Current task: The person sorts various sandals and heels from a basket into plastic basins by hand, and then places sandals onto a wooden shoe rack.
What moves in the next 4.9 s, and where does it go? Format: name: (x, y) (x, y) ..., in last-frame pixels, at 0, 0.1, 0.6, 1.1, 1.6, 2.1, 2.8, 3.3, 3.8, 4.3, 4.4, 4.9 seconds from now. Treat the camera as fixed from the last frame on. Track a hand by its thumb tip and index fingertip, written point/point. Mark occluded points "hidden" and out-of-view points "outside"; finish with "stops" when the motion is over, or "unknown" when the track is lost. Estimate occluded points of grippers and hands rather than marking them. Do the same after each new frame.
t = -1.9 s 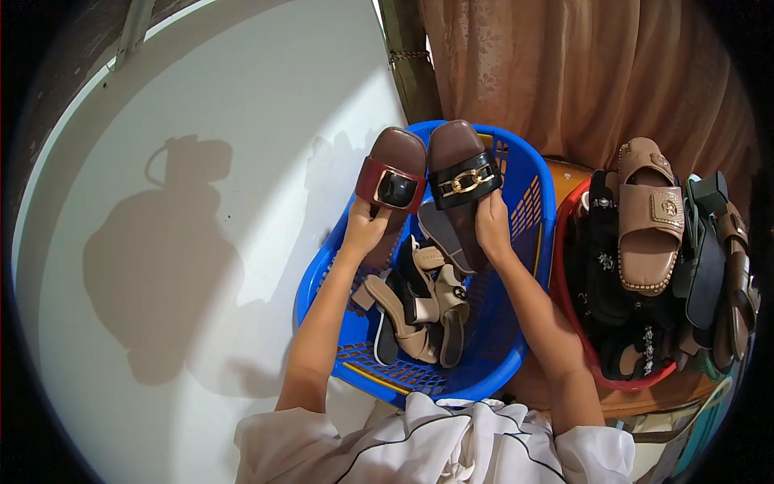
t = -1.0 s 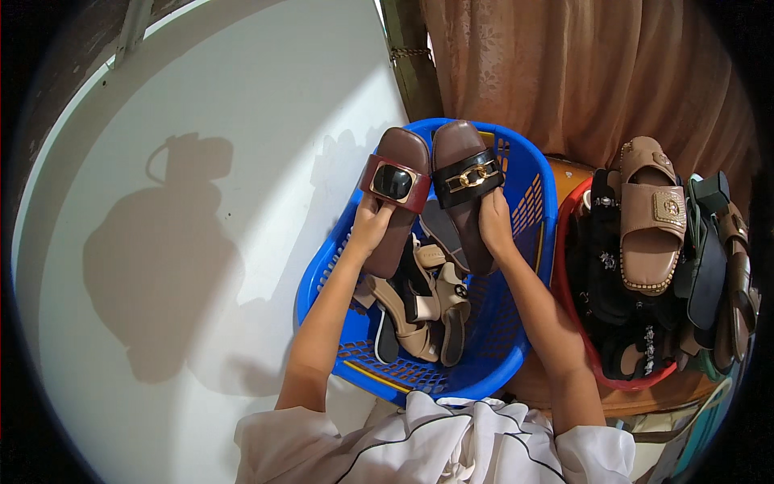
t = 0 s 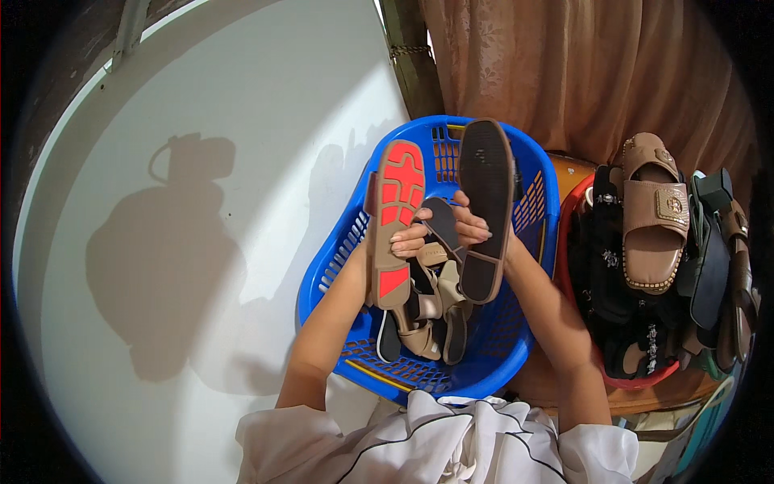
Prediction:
burgundy slide with square black ornament: (395, 221) (392, 223) (389, 222) (386, 221) (384, 224) (384, 225) (385, 224) (386, 225) (396, 206) (398, 197) (396, 196) (392, 189)
black-strap slide with gold chain: (485, 209) (492, 209) (497, 208) (501, 210) (506, 210) (505, 211) (498, 211) (498, 211) (488, 208) (477, 194) (474, 190) (465, 176)
left hand: (405, 199)/(415, 219) (400, 202)/(404, 218) (401, 210)/(394, 226) (397, 206)/(391, 222) (395, 202)/(388, 216) (396, 204)/(389, 218) (399, 207)/(391, 223) (399, 206)/(393, 223) (376, 193)/(397, 192) (378, 187)/(407, 182) (368, 184)/(405, 180) (344, 185)/(404, 171)
right hand: (482, 189)/(471, 205) (491, 192)/(483, 206) (498, 198)/(492, 213) (496, 203)/(497, 216) (500, 192)/(501, 205) (498, 193)/(501, 207) (491, 195)/(489, 214) (490, 196)/(488, 214) (490, 199)/(470, 205) (503, 186)/(487, 182) (498, 183)/(482, 180) (489, 179)/(477, 176)

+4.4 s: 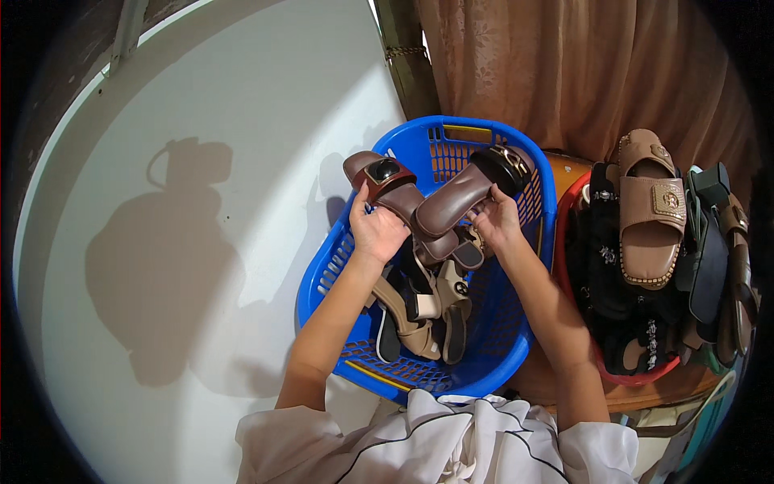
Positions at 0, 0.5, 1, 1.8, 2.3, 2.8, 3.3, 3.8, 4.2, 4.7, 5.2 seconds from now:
burgundy slide with square black ornament: (394, 196) (390, 189) (381, 184) (347, 181) (349, 173) (352, 183) (350, 181) (338, 174) (339, 174) (346, 173) (346, 169)
black-strap slide with gold chain: (472, 189) (463, 175) (460, 165) (439, 172) (436, 174) (425, 188) (417, 195) (406, 184) (411, 191) (422, 190) (428, 185)
left hand: (367, 184)/(403, 180) (343, 186)/(402, 171) (383, 189)/(401, 172) (362, 180)/(368, 171) (337, 180)/(367, 162) (332, 189)/(377, 172) (333, 189)/(376, 173) (316, 184)/(362, 165) (315, 187)/(364, 164) (321, 186)/(371, 161) (314, 187)/(365, 154)
right hand: (496, 182)/(480, 180) (487, 178)/(475, 175) (511, 173)/(477, 164) (527, 174)/(461, 167) (493, 174)/(456, 184) (455, 204)/(449, 217) (446, 219)/(444, 230) (445, 203)/(442, 243) (500, 172)/(440, 185) (493, 176)/(452, 183) (488, 172)/(464, 169)

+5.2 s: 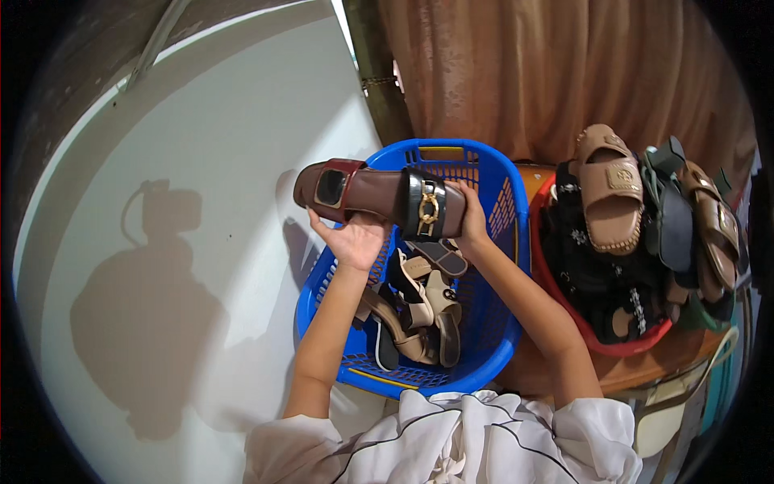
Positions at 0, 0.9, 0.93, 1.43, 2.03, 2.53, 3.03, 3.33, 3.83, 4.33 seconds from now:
burgundy slide with square black ornament: (339, 190) (510, 292) (515, 298) (575, 384) (685, 373) (665, 352) (743, 326) (747, 201) (629, 148) (649, 160)
black-strap slide with gold chain: (411, 201) (525, 356) (527, 364) (575, 445) (661, 433) (697, 360) hidden (741, 175) (708, 172) (709, 172)
left hand: (311, 207)/(354, 176) (444, 260)/(518, 279) (449, 265)/(520, 287) (539, 365)/(546, 369) (674, 354)/(673, 365) (650, 374)/(646, 352) (713, 371)/(696, 299) (670, 145)/(645, 130) (573, 113)/(550, 115) (584, 118)/(562, 125)
right hand: (463, 184)/(442, 183) (569, 379)/(559, 354) (568, 387)/(559, 362) (595, 452)/(593, 434) (668, 448)/(669, 425) (709, 347)/(705, 340) unknown

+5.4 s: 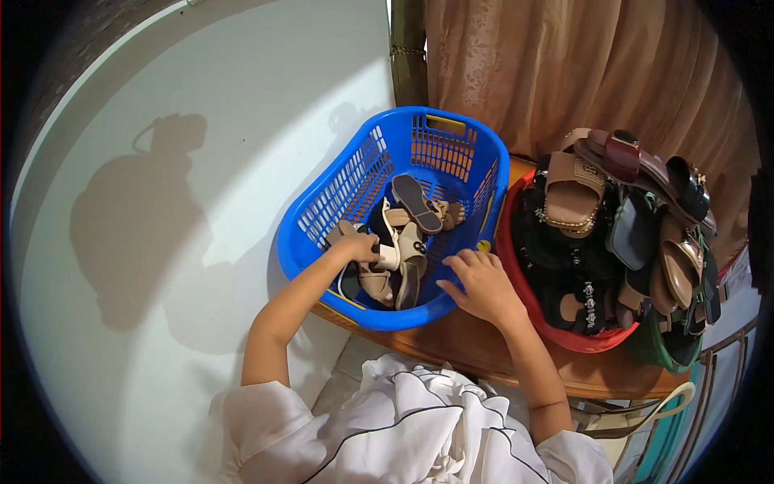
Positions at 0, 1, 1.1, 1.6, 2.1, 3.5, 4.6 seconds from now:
tan heeled sandal with knotted strap: (370, 276) (366, 269) (369, 266) (360, 257) (363, 247) (363, 263) (364, 224)
cream strappy block-heel sandal: (385, 234) (385, 234) (385, 234) (385, 234) (385, 234) (392, 173) (429, 190)
cream slide with round black emblem: (410, 258) (410, 258) (410, 258) (403, 264) (403, 257) (396, 248) (396, 248)
left hand: (385, 262)/(374, 243) (345, 263)/(353, 238) (345, 260)/(354, 238) (353, 243)/(354, 220) (356, 230)/(349, 210) (363, 241)/(358, 214) (350, 227)/(359, 209)
right hand: (446, 282)/(453, 262) (404, 241)/(404, 233) (406, 242)/(403, 233) (416, 268)/(406, 232) (392, 250)/(401, 242) (417, 149)/(412, 148) (452, 186)/(449, 191)

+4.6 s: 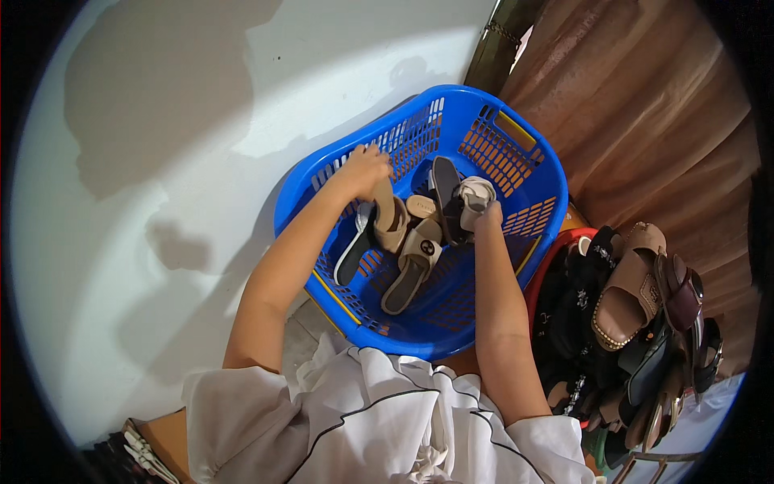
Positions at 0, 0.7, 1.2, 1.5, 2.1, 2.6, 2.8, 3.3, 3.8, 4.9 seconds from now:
tan heeled sandal with knotted strap: (386, 206) (390, 183) (394, 151) (400, 153) (389, 161) (396, 158) (394, 160) (399, 189) (396, 201) (402, 109)
tan woven sandal with gold buckle: (446, 196) (446, 196) (446, 196) (454, 189) (440, 195) (445, 194) (442, 199) (432, 187) (438, 142) (505, 119)
left hand: (367, 200)/(385, 184) (369, 181)/(381, 152) (387, 160)/(380, 129) (389, 162)/(381, 131) (379, 169)/(370, 139) (389, 167)/(378, 136) (389, 169)/(378, 138) (387, 186)/(377, 165) (382, 215)/(372, 194) (393, 137)/(399, 138)
right hand: (491, 197)/(483, 199) (476, 195)/(474, 192) (493, 212)/(487, 222) (455, 180)/(467, 180) (428, 208)/(421, 206) (433, 212)/(428, 208) (438, 214)/(431, 214) (447, 195)/(431, 196) (440, 150)/(428, 145) (490, 145)/(482, 142)

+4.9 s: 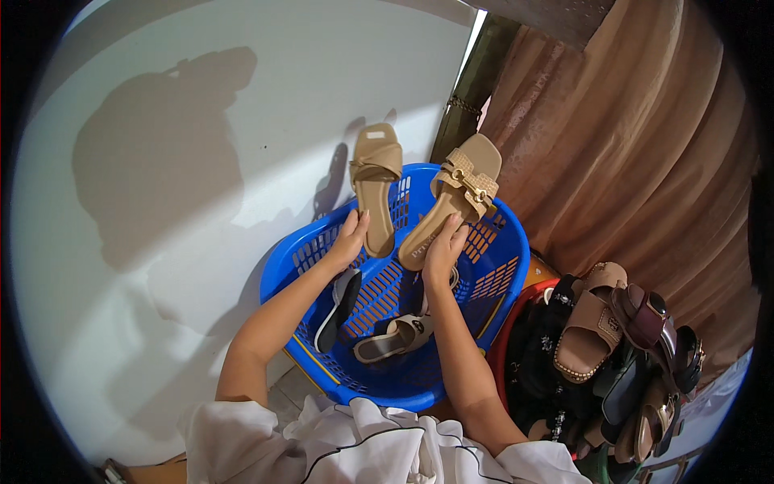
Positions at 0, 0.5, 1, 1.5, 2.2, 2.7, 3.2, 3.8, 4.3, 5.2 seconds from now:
tan heeled sandal with knotted strap: (375, 190) (386, 189) (388, 189) (374, 183) (378, 197) (375, 198) (382, 198) (383, 203) (394, 213) (447, 196)
tan woven sandal with gold buckle: (451, 202) (449, 201) (445, 198) (449, 205) (427, 208) (420, 209) (429, 223) (431, 228) (405, 240) (453, 219)
left hand: (367, 216)/(373, 216) (375, 220)/(382, 210) (374, 222)/(379, 218) (346, 205)/(346, 211) (375, 228)/(377, 212) (373, 226)/(375, 212) (374, 226)/(379, 212) (358, 212)/(372, 210) (401, 264)/(403, 246) (451, 258)/(465, 243)
right hand: (454, 218)/(447, 216) (457, 221)/(448, 216) (457, 218)/(445, 217) (469, 216)/(458, 219) (446, 220)/(439, 210) (414, 234)/(446, 196) (438, 229)/(446, 212) (434, 220)/(430, 221) (433, 214)/(421, 233) (479, 281)/(496, 249)

